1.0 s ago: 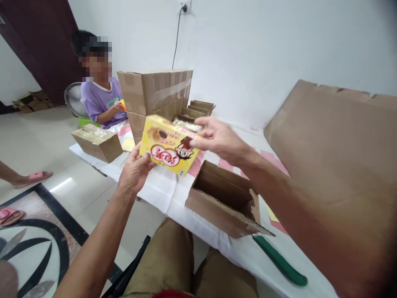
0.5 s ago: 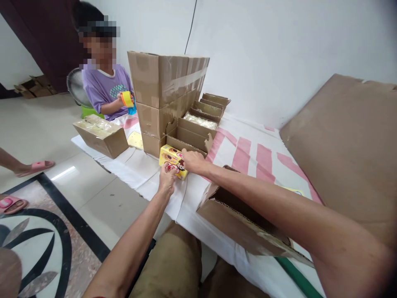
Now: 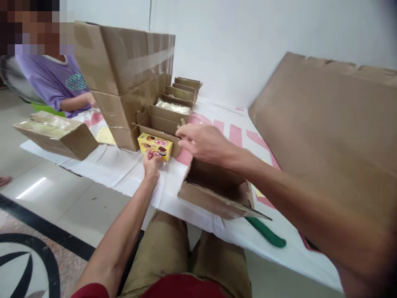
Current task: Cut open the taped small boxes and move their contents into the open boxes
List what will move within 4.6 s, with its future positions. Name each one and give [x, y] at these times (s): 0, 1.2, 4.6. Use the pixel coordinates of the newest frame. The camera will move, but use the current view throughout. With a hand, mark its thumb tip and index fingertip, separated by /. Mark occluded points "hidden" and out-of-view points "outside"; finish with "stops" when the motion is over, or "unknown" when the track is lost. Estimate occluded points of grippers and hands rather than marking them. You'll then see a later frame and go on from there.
open small cardboard box: [217, 189] [150, 153] [163, 133]
green utility knife: [265, 231] [265, 231] [256, 220]
left hand: [161, 157]/[154, 150] [134, 164]/[123, 160] unknown
right hand: [184, 142]/[179, 142] [169, 181]/[177, 162] [253, 223]/[250, 217]

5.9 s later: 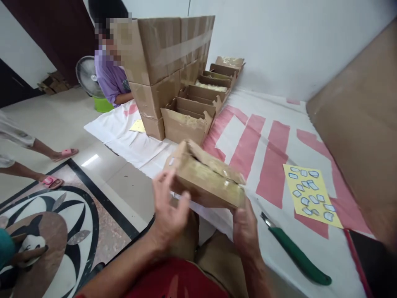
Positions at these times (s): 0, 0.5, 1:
taped small cardboard box: [207, 177] [217, 183] [241, 193]
left hand: [185, 192]/[177, 168] [210, 246]/[208, 208] [201, 230]/[209, 211]
right hand: [234, 204]/[230, 183] [266, 188]/[256, 174] [282, 188]/[259, 180]

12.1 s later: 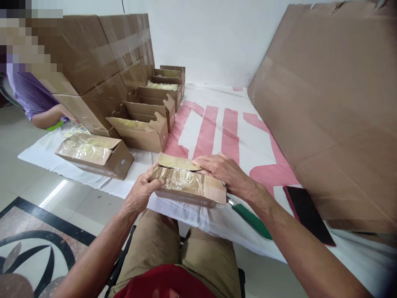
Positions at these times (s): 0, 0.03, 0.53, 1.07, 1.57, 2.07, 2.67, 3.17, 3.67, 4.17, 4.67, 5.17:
green utility knife: [249, 218] [249, 218] [249, 218] [275, 195] [191, 172] [198, 172] [190, 169] [188, 172] [272, 177] [260, 216] stops
green and white drink carton: hidden hidden hidden hidden hidden hidden hidden hidden hidden [182, 185] [182, 185] [172, 181]
right hand: [197, 167]/[193, 170] [197, 167]/[194, 171] [240, 192]/[234, 186] [271, 189]/[258, 183] [207, 176]/[206, 179] [206, 173]/[212, 181] [195, 173]/[200, 176] [192, 175]/[196, 178] [269, 178]/[262, 177] [247, 194]/[237, 189] [198, 168]/[195, 166] [187, 186]/[181, 178]

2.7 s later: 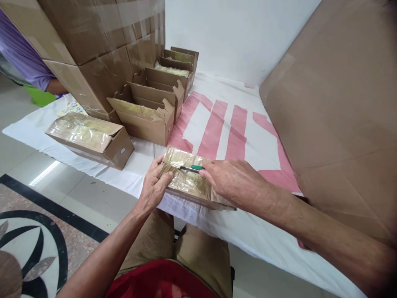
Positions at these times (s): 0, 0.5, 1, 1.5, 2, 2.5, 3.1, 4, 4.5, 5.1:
open small cardboard box: [143, 114] [143, 114] [143, 114] [143, 114] [143, 114] [143, 114] [143, 114] [155, 109] [164, 96] [171, 82]
taped small cardboard box: [194, 179] [191, 178] [200, 178] [200, 187] [200, 179] [199, 181] [208, 186] stops
green utility knife: [200, 168] [196, 170] [287, 186] [263, 222] stops
green and white drink carton: hidden hidden hidden [191, 185] [191, 185] [177, 177] [212, 174] [252, 171] [252, 160] [251, 148]
open small cardboard box: [159, 86] [159, 86] [159, 86] [159, 86] [159, 86] [159, 86] [159, 86] [168, 84] [175, 73] [180, 65]
small cardboard box with taped flap: [172, 71] [172, 71] [172, 71] [172, 71] [172, 71] [172, 71] [172, 71] [180, 68] [187, 60] [190, 53]
left hand: [173, 171]/[179, 166] [171, 171]/[178, 163] [170, 177]/[172, 172] [171, 193]/[174, 195] [176, 196]/[182, 194] [161, 189]/[160, 179] [142, 152]/[143, 144] [168, 129]/[152, 117] [176, 113]/[161, 105] [186, 94]/[180, 93]
right hand: [204, 173]/[208, 176] [200, 174]/[203, 178] [285, 187]/[274, 184] [261, 203]/[248, 194] [207, 167]/[203, 164] [190, 183]/[184, 174] [217, 176]/[210, 166] [255, 180]/[235, 164] [261, 172]/[245, 157] [257, 161]/[246, 149]

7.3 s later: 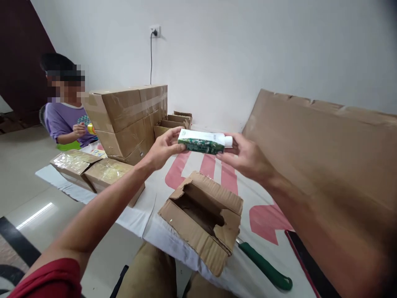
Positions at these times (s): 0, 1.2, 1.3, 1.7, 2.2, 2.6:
taped small cardboard box: [202, 218] [202, 218] [202, 218] [188, 191] [162, 156] [159, 152]
green and white drink carton: [203, 142] [165, 148] [165, 148] [165, 148] hidden hidden
left hand: [187, 148]/[185, 131] [171, 160]/[170, 156] [166, 188]/[174, 179] [173, 196]/[169, 183] [163, 159]/[152, 155] [164, 160]/[155, 156]
right hand: [215, 156]/[215, 136] [197, 150]/[195, 151] [228, 184]/[222, 179] [204, 209]/[204, 192] [181, 160]/[176, 147] [169, 160]/[173, 141]

